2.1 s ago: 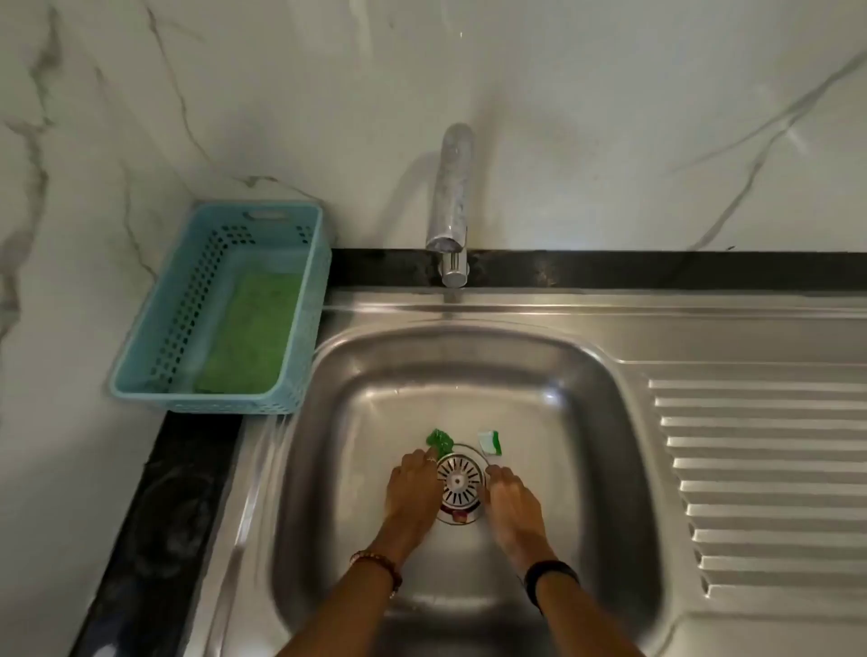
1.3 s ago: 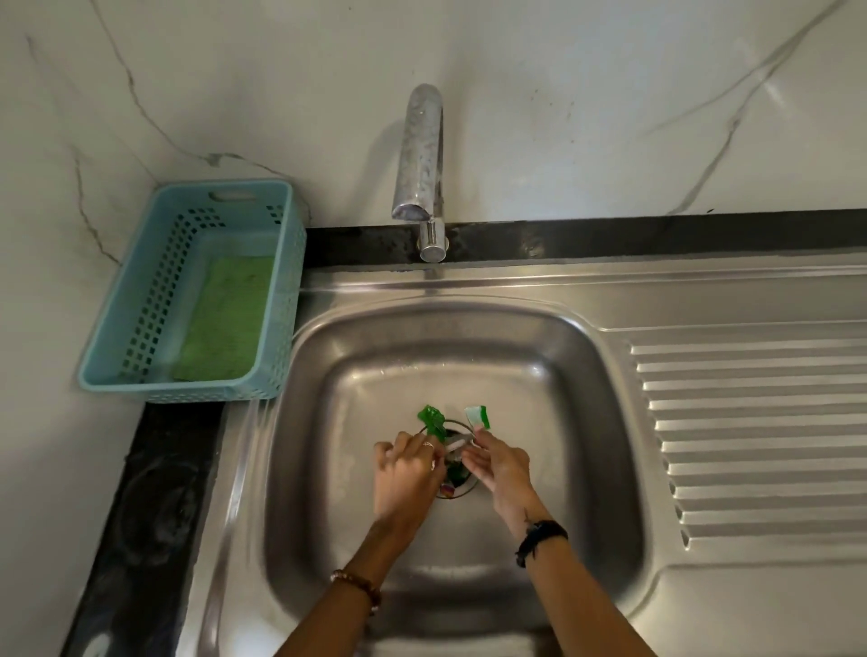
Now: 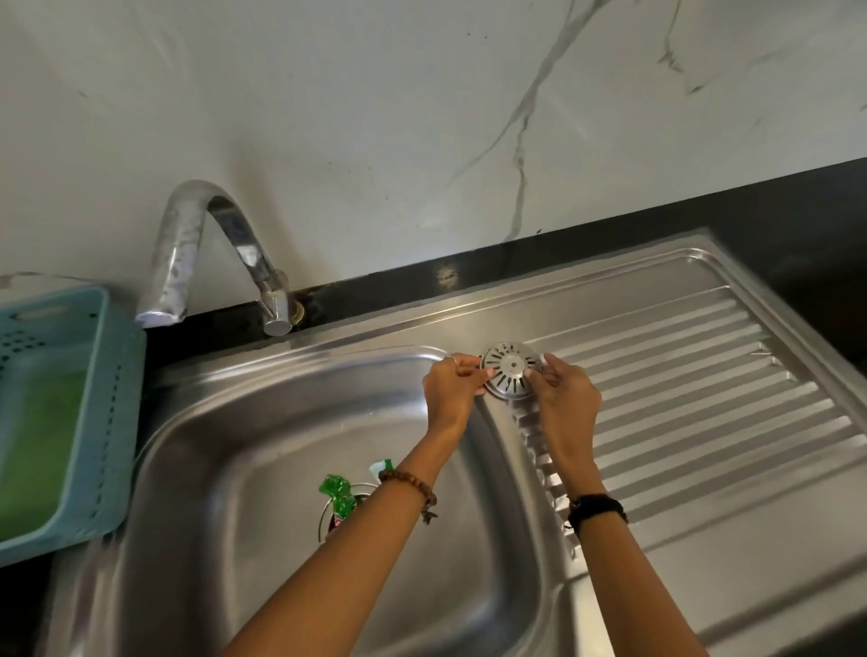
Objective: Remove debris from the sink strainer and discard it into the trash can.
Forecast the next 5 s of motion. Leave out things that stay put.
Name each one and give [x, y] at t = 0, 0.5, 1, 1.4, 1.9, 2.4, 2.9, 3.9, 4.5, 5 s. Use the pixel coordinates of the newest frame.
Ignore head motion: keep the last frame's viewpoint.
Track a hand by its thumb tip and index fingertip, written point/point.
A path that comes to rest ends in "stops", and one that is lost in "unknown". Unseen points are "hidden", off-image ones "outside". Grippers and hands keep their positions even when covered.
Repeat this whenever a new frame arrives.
crumpled green wrapper: [336, 493] [336, 493] [341, 493] [346, 501] [337, 507] [288, 562] outside outside stops
white and green wrapper scrap: [382, 469] [383, 469] [383, 470] [368, 492] [373, 511] [332, 547] outside hidden hidden hidden
left hand: [487, 371]/[477, 362] [392, 440]/[395, 438] [334, 497]/[328, 465] [328, 494]/[331, 489] [316, 506]/[317, 507] [242, 612]/[243, 616] outside outside outside [299, 571]/[315, 559]
right hand: [537, 367]/[543, 353] [432, 417]/[425, 417] [373, 470]/[395, 457] [365, 489]/[373, 488] [365, 513]/[366, 510] [318, 565]/[324, 568] outside outside outside [375, 536]/[369, 547]

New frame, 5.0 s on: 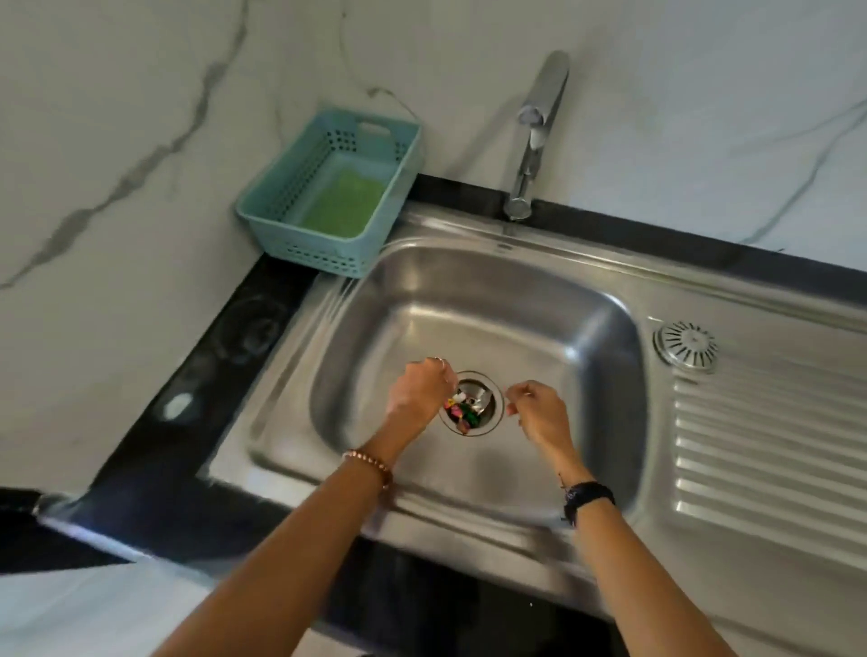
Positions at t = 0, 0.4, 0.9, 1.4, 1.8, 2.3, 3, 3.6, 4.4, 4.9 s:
pink-red wrapper: [457, 410] [458, 409] [452, 400] [365, 387] outside outside hidden hidden hidden hidden
green and orange wrapper scraps: [470, 415] [471, 412] [467, 402] [395, 373] outside outside hidden hidden hidden hidden
left hand: [445, 380]/[455, 383] [450, 402]/[460, 391] [455, 398]/[445, 397] [358, 395]/[359, 397] outside outside outside [337, 383]/[348, 386] [454, 394]/[464, 385] [444, 381]/[440, 385]
right hand: [509, 391]/[500, 396] [481, 399]/[482, 397] [480, 399]/[483, 400] [389, 385]/[393, 400] outside outside outside [356, 364]/[338, 376] [467, 411]/[475, 420] [476, 411]/[481, 397]

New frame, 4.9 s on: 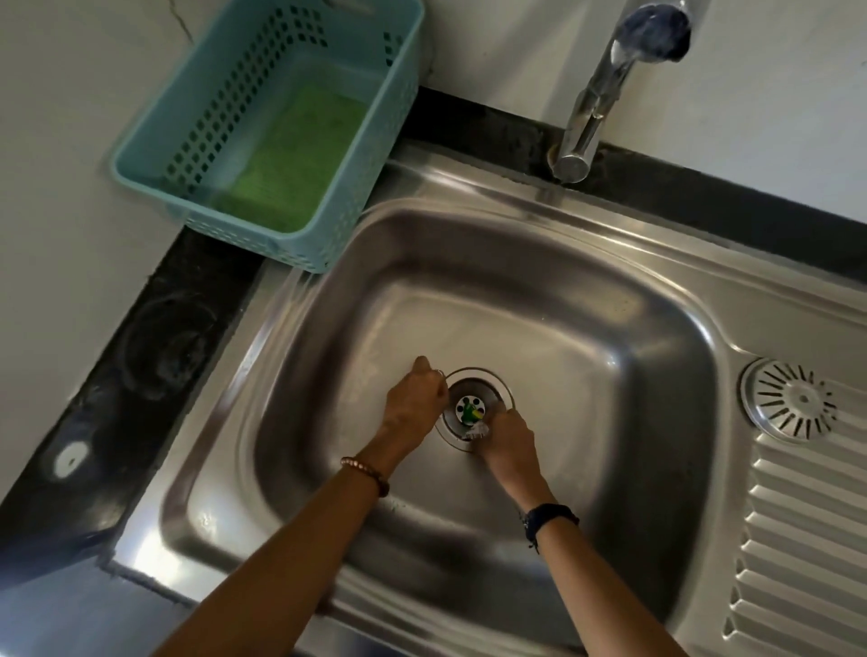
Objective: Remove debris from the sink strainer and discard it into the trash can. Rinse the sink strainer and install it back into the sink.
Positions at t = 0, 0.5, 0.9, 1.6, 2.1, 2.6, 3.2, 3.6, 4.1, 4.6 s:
round metal sink strainer: [788, 400] [788, 400] [788, 400] [788, 400] [788, 400] [788, 400] [788, 400] [788, 400] [788, 400] [729, 384]
white and pink wrapper scrap: [444, 385] [434, 421] [442, 414] outside outside hidden hidden hidden hidden hidden
small green wrapper scrap: [470, 410] [468, 412] [516, 376] outside outside outside hidden hidden hidden hidden
left hand: [441, 386]/[437, 388] [433, 410]/[433, 410] [438, 400]/[440, 405] outside outside outside outside outside [752, 443]/[774, 465] [709, 395]/[720, 393]
right hand: [479, 425]/[486, 403] [479, 407]/[482, 387] [505, 383]/[507, 382] outside outside outside outside outside [843, 452]/[817, 447] [727, 406]/[761, 397]

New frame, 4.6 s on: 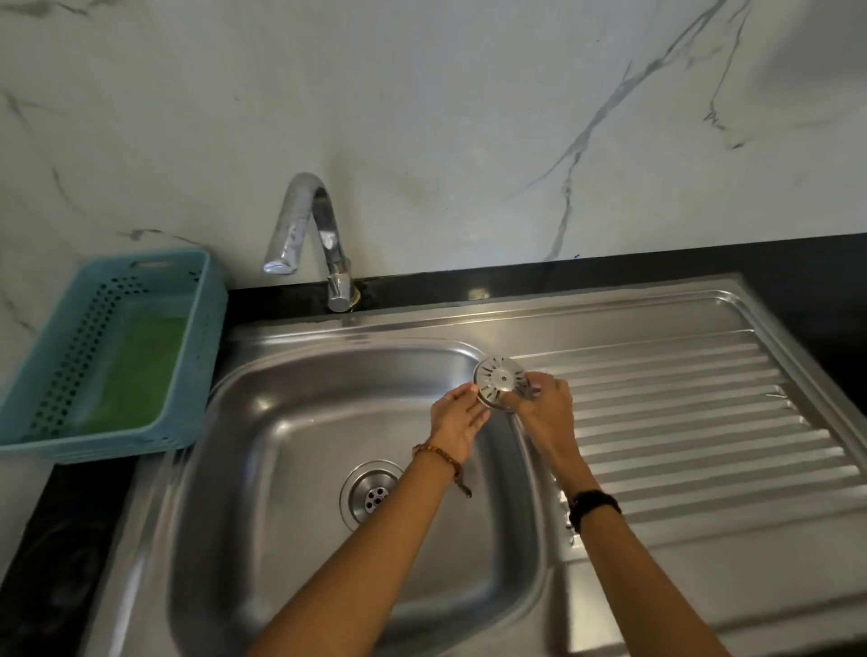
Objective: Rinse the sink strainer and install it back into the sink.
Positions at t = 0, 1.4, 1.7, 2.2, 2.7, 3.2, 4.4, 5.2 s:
round metal sink strainer: [499, 381] [349, 426] [340, 423] [337, 427] [335, 425] [345, 430] [339, 418] [345, 472]
left hand: [484, 393]/[485, 389] [324, 438]/[334, 434] [318, 434]/[320, 420] [323, 440]/[314, 436] [311, 437]/[308, 436] [326, 437]/[327, 418] [333, 433]/[336, 428] [326, 477]/[307, 467]
right hand: [498, 394]/[518, 379] [344, 414]/[340, 414] [357, 433]/[347, 421] [346, 417]/[342, 408] [349, 415]/[346, 406] [367, 429]/[363, 409] [317, 266]/[311, 293] [359, 457]/[361, 451]

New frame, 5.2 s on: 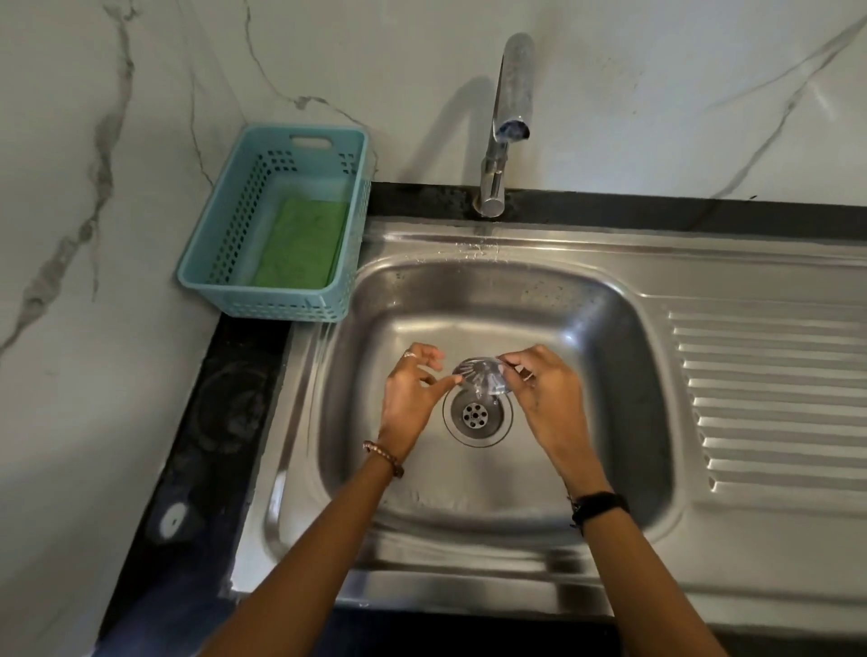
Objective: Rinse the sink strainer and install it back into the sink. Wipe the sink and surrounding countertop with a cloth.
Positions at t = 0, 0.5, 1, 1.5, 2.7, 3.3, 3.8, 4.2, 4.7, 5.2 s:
round metal sink strainer: [482, 375] [493, 394] [477, 408] [475, 413] stops
green cleaning cloth: [301, 244] [301, 244] [301, 244] [301, 244] [298, 241] [296, 222] [414, 224] [438, 266] [390, 278] [400, 272]
left hand: [462, 376]/[447, 363] [465, 393]/[460, 393] [455, 410]/[454, 410] [454, 411]/[443, 404] [280, 220]/[275, 221] [279, 204]/[278, 206] [445, 210]/[453, 185] [343, 252]/[331, 246] [344, 228]/[329, 232] [346, 264]/[333, 248]
right hand: [503, 363]/[501, 358] [518, 381]/[524, 385] [506, 403]/[499, 395] [506, 407]/[506, 397] [297, 207]/[295, 184] [293, 205]/[308, 187] [437, 178]/[394, 179] [448, 251]/[445, 239] [332, 296]/[331, 261] [383, 278]/[359, 228]

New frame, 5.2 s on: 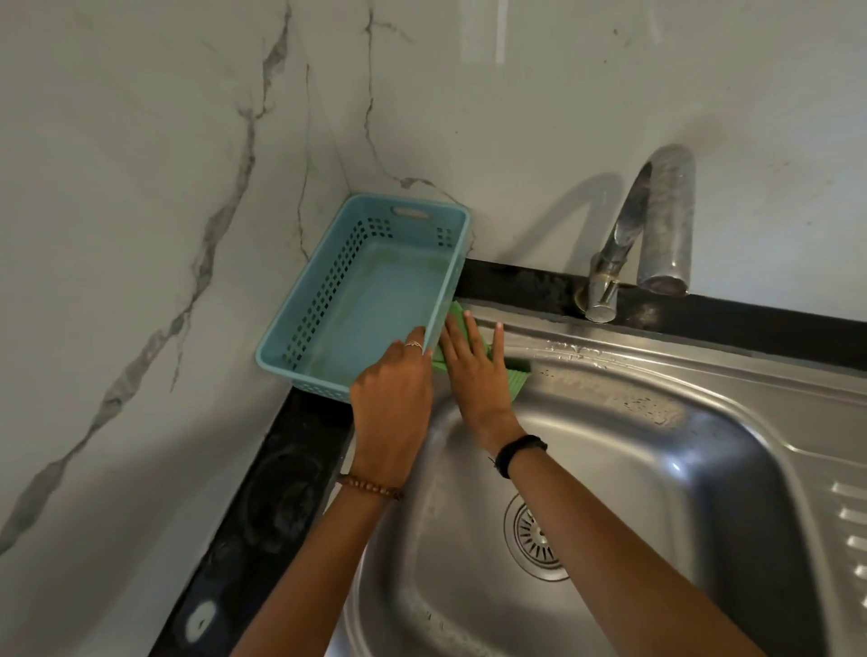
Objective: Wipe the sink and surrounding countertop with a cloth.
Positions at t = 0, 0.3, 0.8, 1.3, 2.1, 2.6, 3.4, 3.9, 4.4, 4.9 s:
green cleaning cloth: [481, 359] [556, 368] [541, 360] [668, 390] [677, 404] [605, 385] [767, 462] [716, 507] [793, 507] outside
left hand: [425, 363]/[414, 344] [463, 376]/[484, 314] [473, 399]/[469, 334] [521, 414]/[535, 339] [525, 408]/[569, 343] [545, 411]/[583, 349] [593, 445]/[575, 389] [752, 501]/[785, 523] outside [810, 451]/[794, 407]
right hand: [461, 364]/[444, 313] [559, 386]/[539, 325] [528, 368]/[525, 311] [682, 405]/[664, 337] [689, 422]/[669, 351] [589, 399]/[587, 343] [784, 459]/[771, 436] [810, 571]/[814, 500] outside outside

